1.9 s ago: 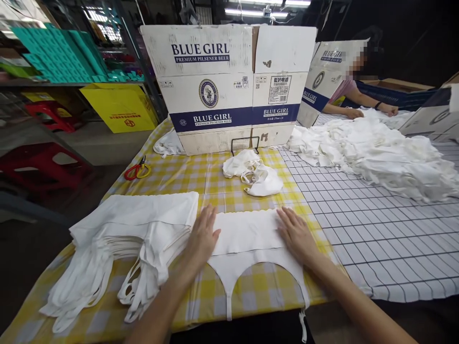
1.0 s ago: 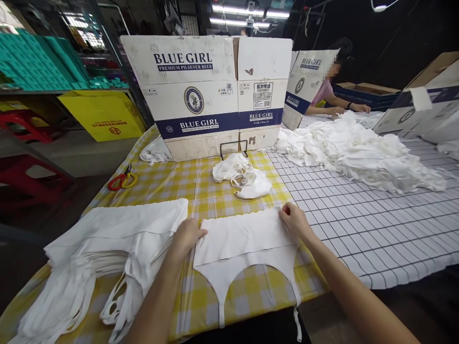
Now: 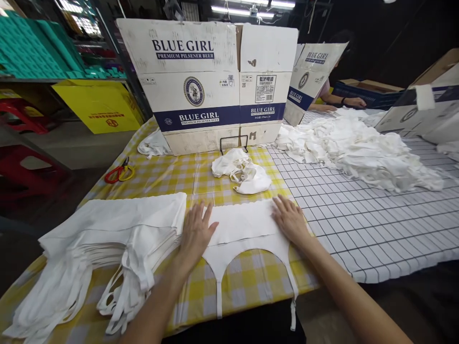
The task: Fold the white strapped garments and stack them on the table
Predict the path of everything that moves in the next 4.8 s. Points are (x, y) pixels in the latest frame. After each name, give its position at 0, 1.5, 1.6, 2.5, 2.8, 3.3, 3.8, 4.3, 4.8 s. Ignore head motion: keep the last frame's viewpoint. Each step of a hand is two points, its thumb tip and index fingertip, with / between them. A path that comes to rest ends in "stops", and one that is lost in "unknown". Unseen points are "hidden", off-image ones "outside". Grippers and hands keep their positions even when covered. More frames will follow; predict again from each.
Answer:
right hand: (278, 211)/(276, 199) outside outside (361, 271)/(360, 282) (294, 253)/(299, 269) (285, 257)/(283, 260) (281, 228)/(278, 232) (271, 226)/(266, 228) (270, 225)/(266, 229)

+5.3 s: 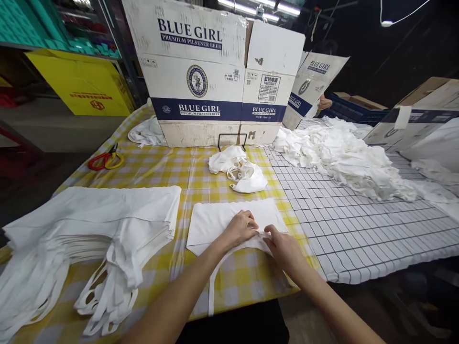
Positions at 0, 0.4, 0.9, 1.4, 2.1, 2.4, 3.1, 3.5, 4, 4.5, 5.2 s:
white strapped garment: (233, 224) (238, 228) (237, 228) (235, 234) (227, 254) (227, 249) (230, 236) (230, 234) (233, 228) stops
left hand: (257, 232)/(261, 229) (217, 241)/(224, 227) (208, 259)/(220, 240) (210, 269)/(222, 253) outside outside (221, 303)/(230, 330) (215, 269)/(219, 269) (216, 242)/(218, 245) (220, 237)/(218, 239) (222, 236)/(221, 236)
right hand: (269, 240)/(266, 239) (292, 285)/(292, 270) (225, 338)/(225, 313) outside outside (246, 341)/(240, 333) (235, 293)/(223, 283) (232, 264)/(229, 267) (226, 238)/(230, 241) (226, 240)/(228, 242) (226, 236)/(227, 237)

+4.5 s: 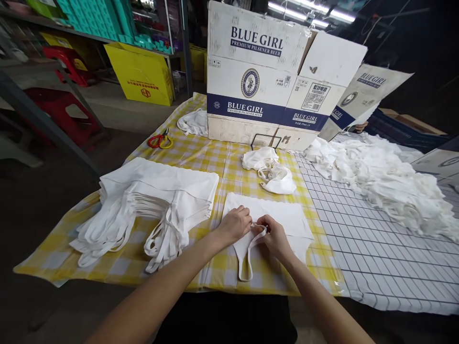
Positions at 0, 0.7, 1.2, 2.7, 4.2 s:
left hand: (250, 224)/(248, 226) (252, 223)/(251, 224) (253, 224)/(250, 225) (249, 224)/(251, 226) (233, 199)/(234, 194)
right hand: (259, 227)/(260, 230) (258, 224)/(259, 225) (258, 223)/(256, 225) (263, 227)/(255, 227) (299, 238)/(290, 230)

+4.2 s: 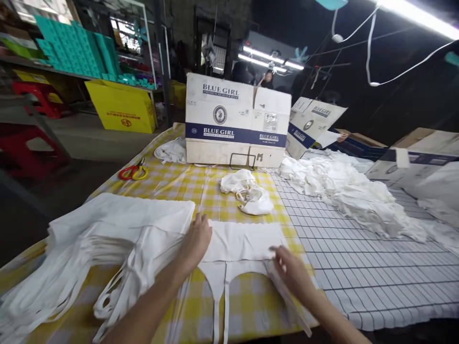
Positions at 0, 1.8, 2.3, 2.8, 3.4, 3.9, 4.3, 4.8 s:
white strapped garment: (242, 248) hidden (123, 240) (138, 228) (139, 223) (126, 218) stops
white strapped garment: (257, 202) (257, 202) (257, 202) (257, 202) (257, 202) (256, 197) (288, 261) (253, 265)
right hand: (277, 265)/(269, 257) outside (173, 217)/(180, 221) (184, 206)/(189, 212) (219, 208)/(219, 200) (268, 188)/(267, 193) (299, 205)/(298, 214) (282, 248)/(276, 241)

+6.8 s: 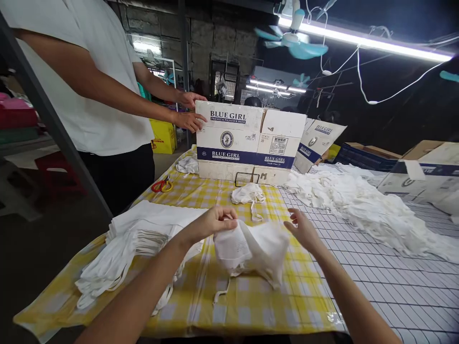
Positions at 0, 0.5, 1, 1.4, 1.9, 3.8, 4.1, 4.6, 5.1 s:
white strapped garment: (251, 248) (244, 257) (256, 243) (253, 275) (253, 274) (261, 274) (255, 259) (257, 249) (249, 247)
left hand: (237, 224)/(233, 226) (241, 233)/(241, 227) (206, 238)/(210, 219) (217, 248)/(226, 241) (225, 244)/(221, 243) unknown
right hand: (286, 219)/(287, 212) (260, 234)/(252, 231) (314, 262)/(298, 241) (291, 251)/(284, 248) (289, 253)/(292, 255) (306, 243)/(308, 248) (285, 236)/(287, 242) (290, 238)/(291, 232) unknown

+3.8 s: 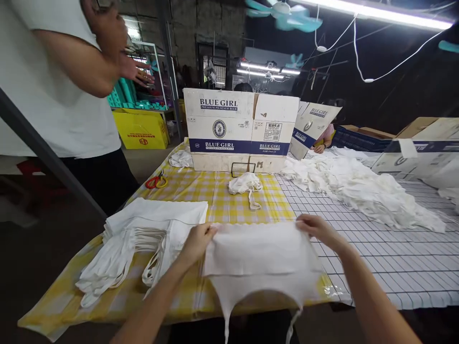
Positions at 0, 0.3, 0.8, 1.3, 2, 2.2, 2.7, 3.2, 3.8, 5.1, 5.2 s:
white strapped garment: (260, 260) (253, 247) (255, 238) (247, 236) (246, 235) (247, 236) (252, 235) (252, 232) (250, 233) stops
right hand: (302, 227)/(304, 232) (282, 223)/(284, 227) (287, 223)/(287, 218) unknown

